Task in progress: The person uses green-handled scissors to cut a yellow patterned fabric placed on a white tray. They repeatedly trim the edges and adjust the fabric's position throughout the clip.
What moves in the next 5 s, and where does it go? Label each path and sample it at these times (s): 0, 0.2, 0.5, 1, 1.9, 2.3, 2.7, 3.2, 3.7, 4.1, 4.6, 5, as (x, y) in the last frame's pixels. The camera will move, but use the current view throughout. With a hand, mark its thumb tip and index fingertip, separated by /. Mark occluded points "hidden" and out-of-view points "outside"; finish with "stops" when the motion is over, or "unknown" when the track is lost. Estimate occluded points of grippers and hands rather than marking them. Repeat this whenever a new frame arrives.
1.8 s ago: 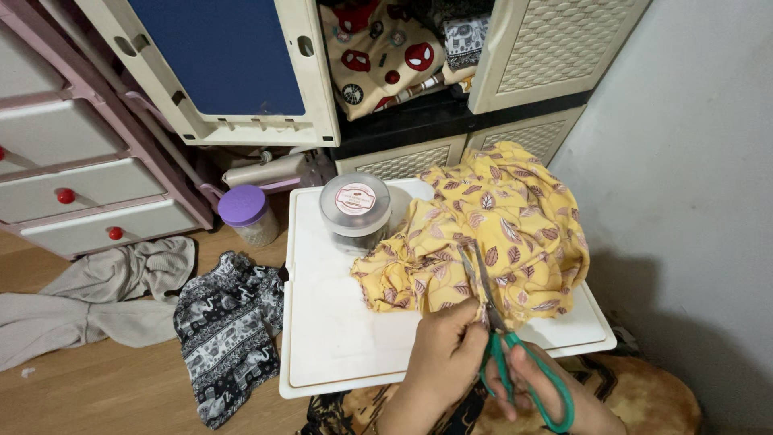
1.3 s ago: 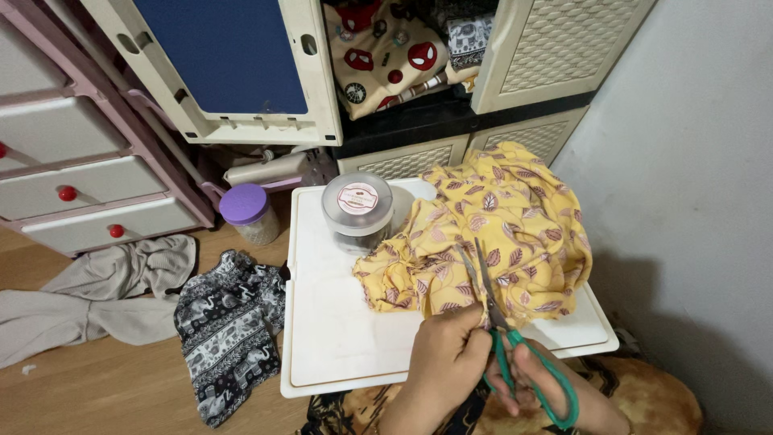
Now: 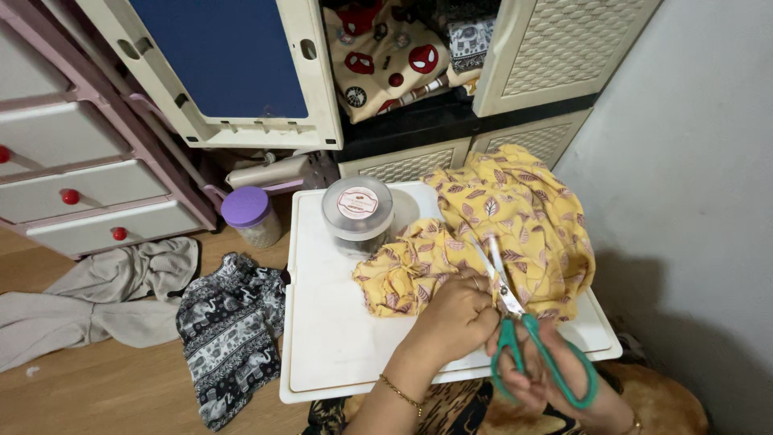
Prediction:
green-handled scissors: (511, 306) (516, 307) (609, 255) (650, 245) (486, 269) (607, 187) (454, 245) (540, 176) (564, 231) (563, 226) (596, 207) (589, 193)
yellow leaf-patterned fabric: (495, 236) (496, 236) (490, 240) (501, 235) (489, 248) (487, 251) (491, 244) (492, 238) (492, 231) stops
left hand: (488, 320)/(485, 341) (489, 320)/(485, 326) (493, 329)/(487, 337) (559, 287)/(548, 278) (425, 322)/(424, 316) (414, 319)/(410, 317) (433, 276)/(432, 262) (416, 269)/(414, 268) (425, 218)/(421, 228) (444, 191)/(437, 207) (470, 213)/(462, 192) (463, 216)/(456, 217)
right hand: (553, 315)/(493, 353) (568, 321)/(495, 361) (650, 270)/(567, 292) (567, 285)/(580, 261) (495, 282)/(492, 256) (589, 213)/(619, 194) (466, 253)/(460, 229) (514, 192)/(532, 180) (507, 255)/(520, 228) (504, 222)/(536, 212) (528, 205)/(562, 196) (522, 213)/(550, 196)

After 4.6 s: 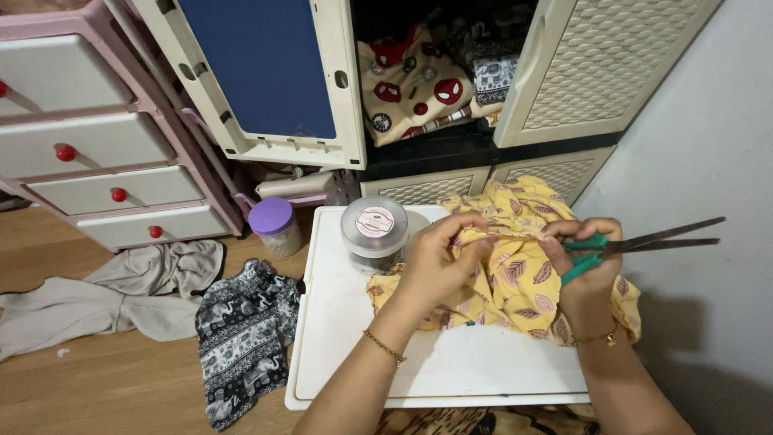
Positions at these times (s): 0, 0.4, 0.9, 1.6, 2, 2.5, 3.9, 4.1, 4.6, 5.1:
green-handled scissors: (612, 248) (606, 234) (577, 224) (624, 268) (515, 282) (510, 270) (558, 239) (529, 252) (515, 284) (517, 282)
left hand: (485, 243)/(479, 222) (478, 245)/(472, 245) (468, 232)/(450, 246) (457, 227)/(460, 224) (447, 222)/(449, 224) (440, 223)/(444, 225) (489, 255)/(474, 227) (472, 243)/(455, 219) (457, 235)/(437, 212) (459, 237)/(437, 213)
right hand: (544, 240)/(579, 234) (537, 247)/(566, 233) (526, 249)/(543, 233) (596, 303)/(536, 286) (525, 297)/(515, 319) (525, 279)/(547, 327) (505, 258)/(520, 235) (534, 279)/(502, 278) (531, 294)/(536, 333) (532, 280)/(549, 335)

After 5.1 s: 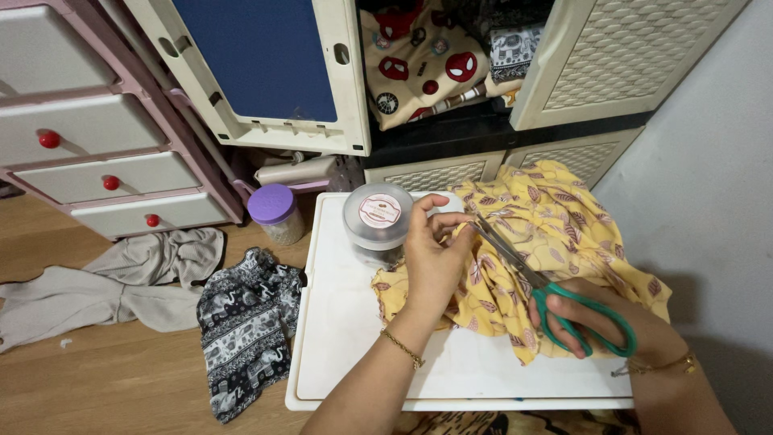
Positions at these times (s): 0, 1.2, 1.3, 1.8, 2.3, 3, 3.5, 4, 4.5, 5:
green-handled scissors: (536, 279) (522, 264) (534, 263) (536, 277) (542, 271) (609, 238) (600, 232) (625, 240) (598, 236) (620, 234)
left hand: (472, 229)/(448, 203) (494, 241)/(467, 207) (490, 242)/(464, 208) (473, 228)/(451, 202) (470, 223)/(473, 212) (512, 247)/(514, 242) (513, 253)/(517, 249) (498, 239)/(495, 239) (513, 251)/(512, 246) (529, 267)/(526, 257)
right hand: (554, 278)/(572, 338) (543, 282)/(526, 314) (548, 269)/(518, 298) (559, 294)/(569, 327) (561, 283)/(575, 328) (539, 256)/(559, 232) (539, 256)/(557, 231) (550, 244)/(571, 227) (532, 252)/(556, 232) (544, 254)/(571, 230)

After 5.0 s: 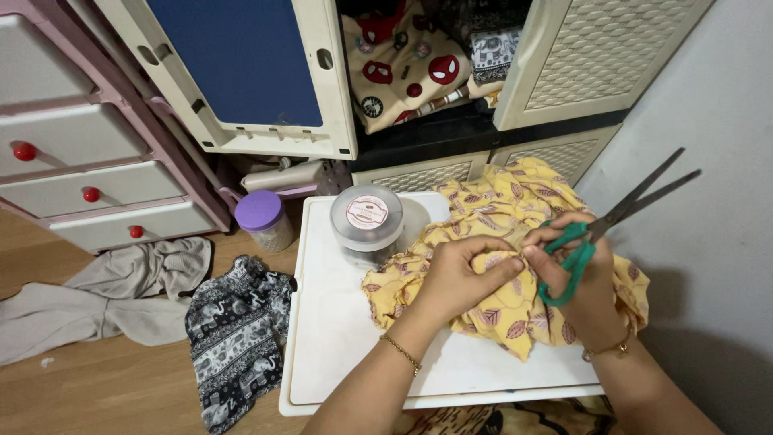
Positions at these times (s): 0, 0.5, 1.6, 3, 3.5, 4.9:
green-handled scissors: (598, 228) (585, 228) (523, 210) (510, 258) (500, 259) (580, 205)
yellow leaf-patterned fabric: (507, 254) (507, 257) (498, 259) (504, 251) (503, 251) (491, 251)
left hand: (513, 263)/(510, 254) (490, 245)/(492, 248) (465, 224)/(468, 230) (440, 216)/(451, 216) (437, 215)/(449, 222) (466, 233)/(473, 236)
right hand: (527, 250)/(552, 226) (522, 252)/(544, 231) (485, 250)/(496, 214) (533, 266)/(546, 308) (516, 278)/(531, 309) (611, 219)/(546, 264)

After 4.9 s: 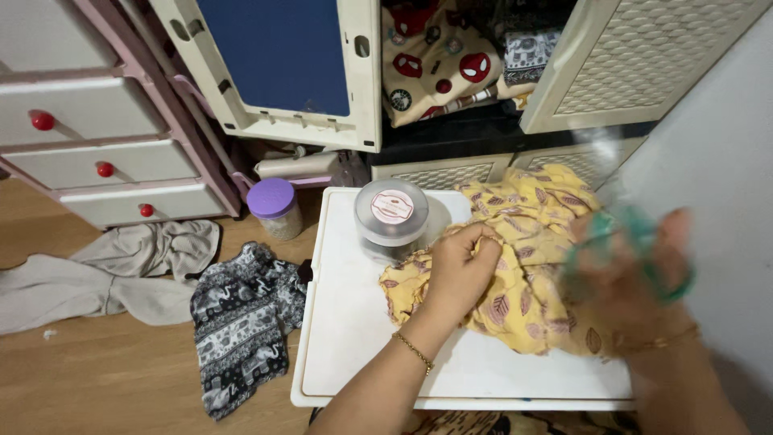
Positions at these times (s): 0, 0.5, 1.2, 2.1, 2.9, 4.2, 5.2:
green-handled scissors: (620, 217) (605, 217) (587, 232) (613, 226) (638, 232) (620, 225) (547, 268)
yellow leaf-patterned fabric: (519, 259) (527, 260) (529, 262) (532, 263) (536, 262) (537, 264) (529, 261)
left hand: (494, 238)/(500, 242) (509, 238)/(510, 241) (528, 259)/(526, 248) (514, 240)/(515, 234) (510, 235)/(515, 228) (525, 255)/(524, 247) (488, 224)/(486, 215)
right hand: (652, 234)/(578, 276) (535, 248)/(557, 223) (531, 253)/(549, 228) (543, 243)/(570, 223) (554, 244)/(591, 221) (542, 247)/(566, 226) (570, 281)/(559, 312)

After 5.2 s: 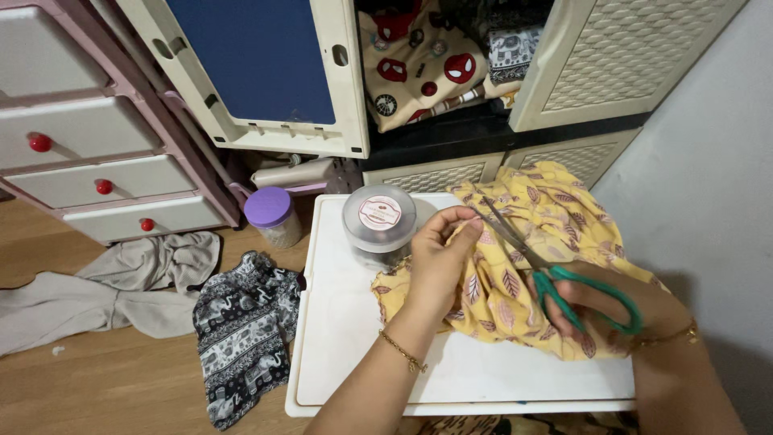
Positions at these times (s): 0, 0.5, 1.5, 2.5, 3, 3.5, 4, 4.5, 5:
green-handled scissors: (539, 265) (545, 270) (540, 269) (535, 255) (572, 218) (607, 221) (609, 215) (602, 219) (526, 248)
left hand: (478, 223)/(476, 214) (470, 223)/(467, 213) (468, 224)/(454, 205) (475, 229)/(458, 208) (463, 221)/(462, 211) (509, 246)/(506, 235) (522, 252)/(524, 251) (509, 247)/(516, 253) (474, 232)/(483, 248)
right hand: (561, 278)/(553, 309) (574, 281)/(548, 311) (581, 269)/(543, 312) (577, 258)/(535, 304) (570, 252)/(532, 251) (529, 241)/(555, 217) (538, 241)/(560, 211) (535, 244)/(555, 214) (503, 280)/(506, 241)

